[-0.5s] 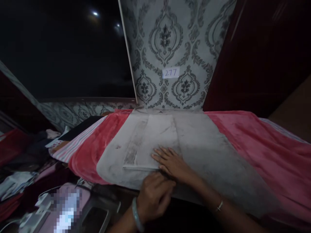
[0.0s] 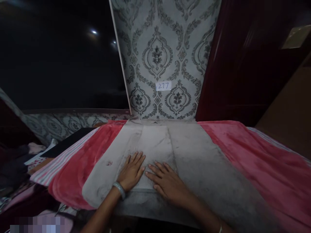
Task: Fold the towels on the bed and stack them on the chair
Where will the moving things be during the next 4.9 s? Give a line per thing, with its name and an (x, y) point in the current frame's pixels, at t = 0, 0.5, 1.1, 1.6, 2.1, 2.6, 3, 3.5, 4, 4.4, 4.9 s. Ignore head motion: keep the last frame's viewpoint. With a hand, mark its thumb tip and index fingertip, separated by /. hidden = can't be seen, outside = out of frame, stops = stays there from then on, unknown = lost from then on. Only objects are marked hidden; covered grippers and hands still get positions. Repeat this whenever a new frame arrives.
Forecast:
left hand: (143, 168)/(146, 156) (144, 154)/(147, 150) (154, 139)/(155, 134) (154, 137)/(152, 130) (155, 137)/(152, 130) (151, 134)/(147, 129) (151, 134)/(145, 130) (156, 158)/(152, 146) (144, 179)/(141, 160) (145, 185)/(144, 167) (147, 193)/(145, 173)
right hand: (153, 187)/(144, 174) (152, 174)/(146, 172) (141, 181)/(133, 169) (146, 157)/(140, 150) (157, 136)/(158, 131) (157, 137)/(158, 131) (160, 137)/(160, 133) (157, 155)/(156, 146) (163, 175)/(159, 162) (169, 185)/(162, 175) (169, 191)/(160, 177)

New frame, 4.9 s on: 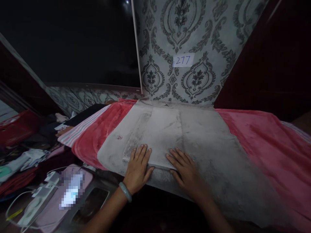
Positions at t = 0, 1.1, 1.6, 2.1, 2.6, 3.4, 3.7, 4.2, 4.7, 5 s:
left hand: (151, 167)/(151, 150) (145, 162)/(150, 151) (144, 159)/(151, 150) (144, 160)/(151, 150) (144, 161)/(150, 150) (161, 149)/(158, 135) (160, 151)/(157, 137) (159, 153)/(157, 138) (159, 158)/(158, 140) (159, 160)/(158, 141)
right hand: (172, 168)/(165, 156) (171, 166)/(164, 155) (171, 164)/(163, 155) (171, 165)/(163, 155) (170, 165)/(164, 155) (166, 134)/(166, 126) (161, 131)/(163, 124) (157, 122)/(157, 116) (153, 116)/(152, 111) (152, 114)/(151, 110)

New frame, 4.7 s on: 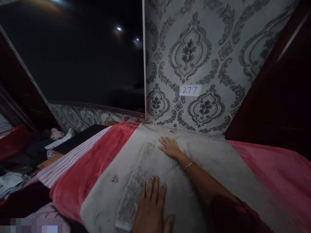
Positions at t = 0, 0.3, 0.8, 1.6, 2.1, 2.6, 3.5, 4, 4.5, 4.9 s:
left hand: (169, 219)/(167, 186) (168, 220)/(166, 186) (169, 215)/(166, 186) (163, 228)/(156, 195) (164, 217)/(166, 192) (169, 203)/(167, 182) (187, 157)/(185, 146) (185, 151)/(185, 142) (177, 157)/(174, 146) (162, 173)/(161, 159)
right hand: (159, 147)/(158, 140) (158, 144)/(157, 138) (158, 163)/(157, 152) (185, 215)/(177, 195) (187, 217)/(178, 198) (186, 224)/(177, 205) outside/(168, 217) outside/(168, 216) outside/(168, 216) outside/(169, 217)

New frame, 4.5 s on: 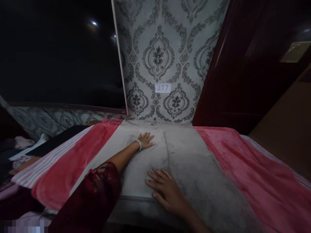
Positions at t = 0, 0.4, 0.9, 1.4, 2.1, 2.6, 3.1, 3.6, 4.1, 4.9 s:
folded grey plush towel: (145, 161) (145, 161) (145, 161) (145, 161) (145, 161) (145, 158) (145, 166) stops
left hand: (155, 143)/(154, 136) (142, 156)/(142, 147) (141, 183)/(145, 167) (106, 185)/(116, 170) (108, 192)/(126, 176) (118, 184)/(126, 175) (112, 212)/(124, 194) (138, 180)/(140, 163) (150, 150)/(151, 143) (150, 151)/(148, 142)
right hand: (152, 195)/(145, 182) (153, 194)/(146, 183) (160, 195)/(153, 181) (178, 187)/(170, 175) (178, 189)/(163, 176) (177, 189)/(158, 180) (183, 205)/(165, 196) (148, 194)/(144, 172) (149, 196)/(141, 178) (148, 195)/(142, 177)

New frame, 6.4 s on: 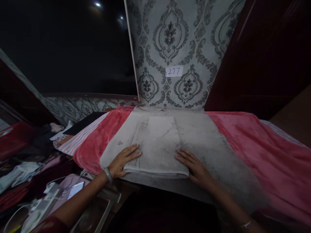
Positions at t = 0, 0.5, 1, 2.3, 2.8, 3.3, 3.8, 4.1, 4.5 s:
folded grey plush towel: (156, 142) (157, 141) (156, 151) (162, 132) (253, 127) hidden hidden hidden hidden
left hand: (134, 173)/(142, 155) (137, 163)/(145, 155) (136, 184)/(145, 166) unknown
right hand: (187, 170)/(175, 156) (180, 167)/(173, 157) (186, 177)/(175, 165) (183, 158)/(174, 152) outside/(282, 164) unknown

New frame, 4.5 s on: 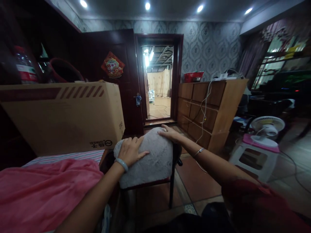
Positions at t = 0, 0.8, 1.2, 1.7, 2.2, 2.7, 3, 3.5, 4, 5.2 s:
left hand: (148, 151)/(142, 138) (135, 159)/(132, 143) (135, 159)/(132, 143) (148, 158)/(143, 144) (141, 160)/(137, 141) (141, 160)/(137, 142) (140, 159)/(136, 144) (124, 171)/(132, 151) outside unknown
right hand: (157, 132)/(159, 129) (156, 158)/(150, 138) (155, 157)/(150, 138) (150, 156)/(149, 141) (150, 158)/(148, 141) (156, 158)/(151, 140) (157, 156)/(154, 140) (157, 157)/(153, 139) outside unknown

